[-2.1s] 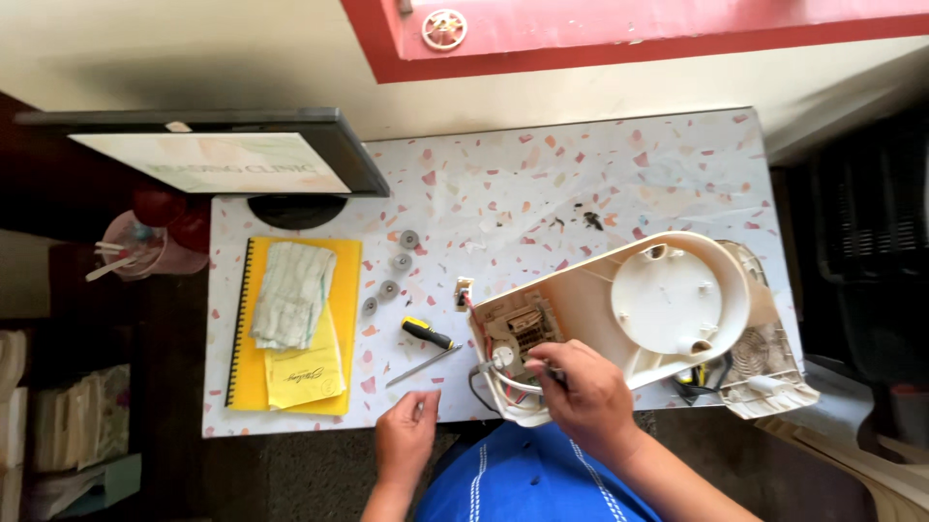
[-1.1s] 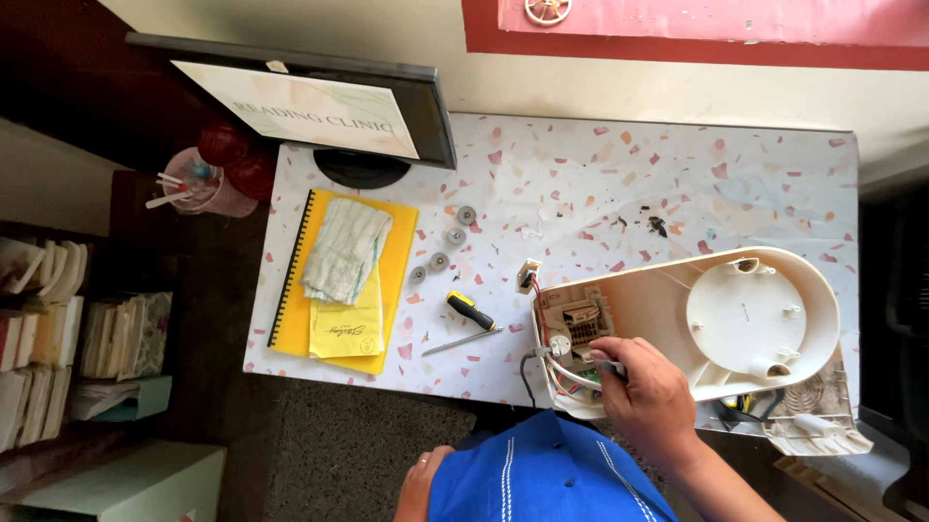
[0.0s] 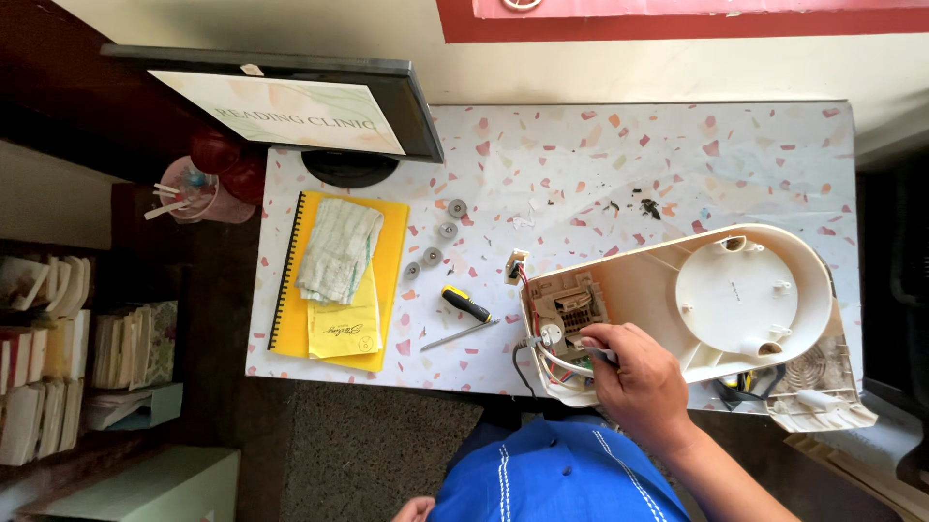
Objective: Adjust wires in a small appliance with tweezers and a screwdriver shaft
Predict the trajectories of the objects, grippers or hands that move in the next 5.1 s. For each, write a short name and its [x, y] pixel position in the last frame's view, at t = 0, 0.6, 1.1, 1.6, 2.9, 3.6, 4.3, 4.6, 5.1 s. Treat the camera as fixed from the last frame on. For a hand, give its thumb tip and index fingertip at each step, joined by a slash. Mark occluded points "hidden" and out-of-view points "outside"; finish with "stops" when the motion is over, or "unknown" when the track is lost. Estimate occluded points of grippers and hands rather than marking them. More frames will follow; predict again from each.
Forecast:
smartphone with orange back: hidden hidden [366, 482] [328, 408] [317, 335] [316, 254] [329, 266] stops
metal tweezers with dark grip: [604, 354] [600, 356] [599, 359] [602, 362] [598, 358] [596, 354] [595, 352] [606, 355] [635, 350]
right hand: [591, 343]/[585, 336] [591, 345]/[584, 338] [592, 349]/[581, 340] [590, 351]/[583, 343] [591, 342]/[586, 333] [590, 343]/[586, 334] [589, 341]/[585, 333] [587, 348]/[582, 341] [602, 343]/[600, 355]

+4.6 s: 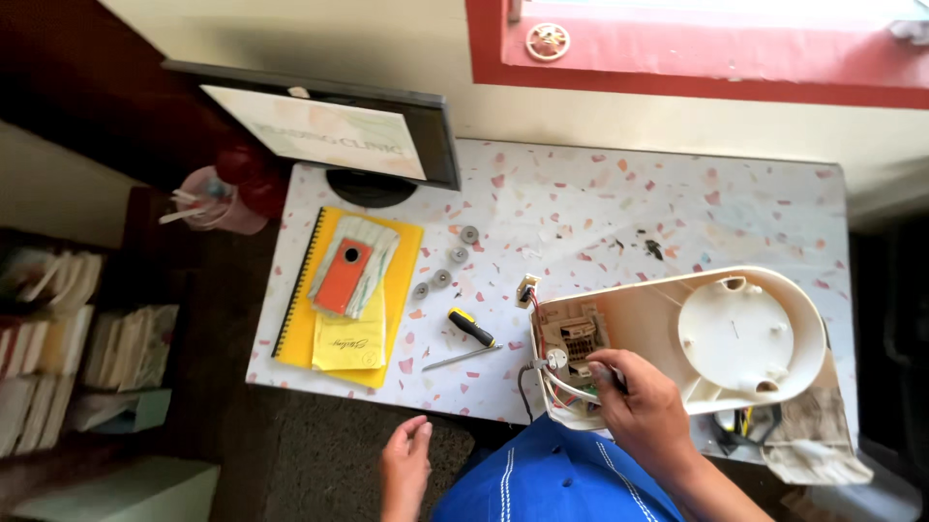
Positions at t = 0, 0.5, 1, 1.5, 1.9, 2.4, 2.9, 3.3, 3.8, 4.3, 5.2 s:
white and black wired switch: [527, 291] [527, 291] [527, 291] [530, 294] [570, 320] [589, 332] [592, 337] [591, 336] [589, 344] [576, 344] [543, 355]
metal tweezers with dark grip: [614, 377] [643, 373] [690, 388] [683, 382] [696, 365] [652, 344] [642, 333] [638, 330] [629, 332] [629, 336] [597, 355]
left hand: [424, 426]/[428, 423] [468, 439]/[463, 420] [526, 352]/[523, 340] [526, 306]/[521, 281] [566, 342]/[558, 312] [579, 350]/[577, 320] [583, 358]/[592, 326] [583, 359]/[594, 315] [583, 361]/[589, 326] [570, 363]/[566, 325] [548, 378]/[526, 342]
right hand: [596, 369]/[591, 362] [611, 364]/[608, 376] [665, 365]/[655, 354] [657, 364]/[652, 359] [667, 352]/[656, 346] [614, 342]/[603, 317] [606, 332]/[592, 319] [606, 331]/[593, 317] [603, 336]/[590, 326] [605, 337]/[590, 328] [574, 360]/[566, 352]

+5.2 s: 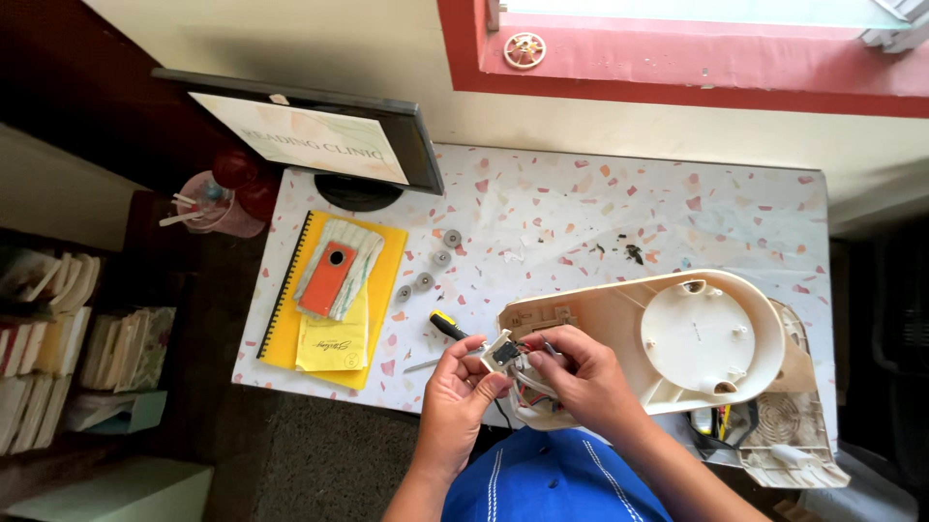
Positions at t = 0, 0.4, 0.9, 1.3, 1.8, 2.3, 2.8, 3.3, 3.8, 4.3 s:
white and black wired switch: [502, 352] [510, 355] [509, 357] [511, 360] [508, 356] [497, 349] [501, 352] [511, 360] [502, 358] [457, 353]
metal tweezers with dark grip: [553, 352] [554, 347] [555, 350] [555, 351] [561, 350] [571, 342] [654, 344] [646, 454] [644, 436] hidden
left hand: [505, 375]/[486, 339] [512, 379]/[494, 353] [515, 382]/[491, 349] [517, 385]/[494, 352] [510, 377]/[491, 348] [498, 369]/[482, 345] [504, 374]/[485, 342] [507, 386]/[494, 352] [497, 386]/[486, 345] [468, 394]/[434, 353]
right hand: [531, 357]/[524, 349] [535, 351]/[532, 356] [532, 354]/[524, 352] [533, 359]/[524, 354] [539, 351]/[524, 343] [551, 343]/[538, 338] [648, 360]/[637, 326] [638, 461]/[635, 433] [637, 440]/[640, 426] [661, 435]/[682, 411]

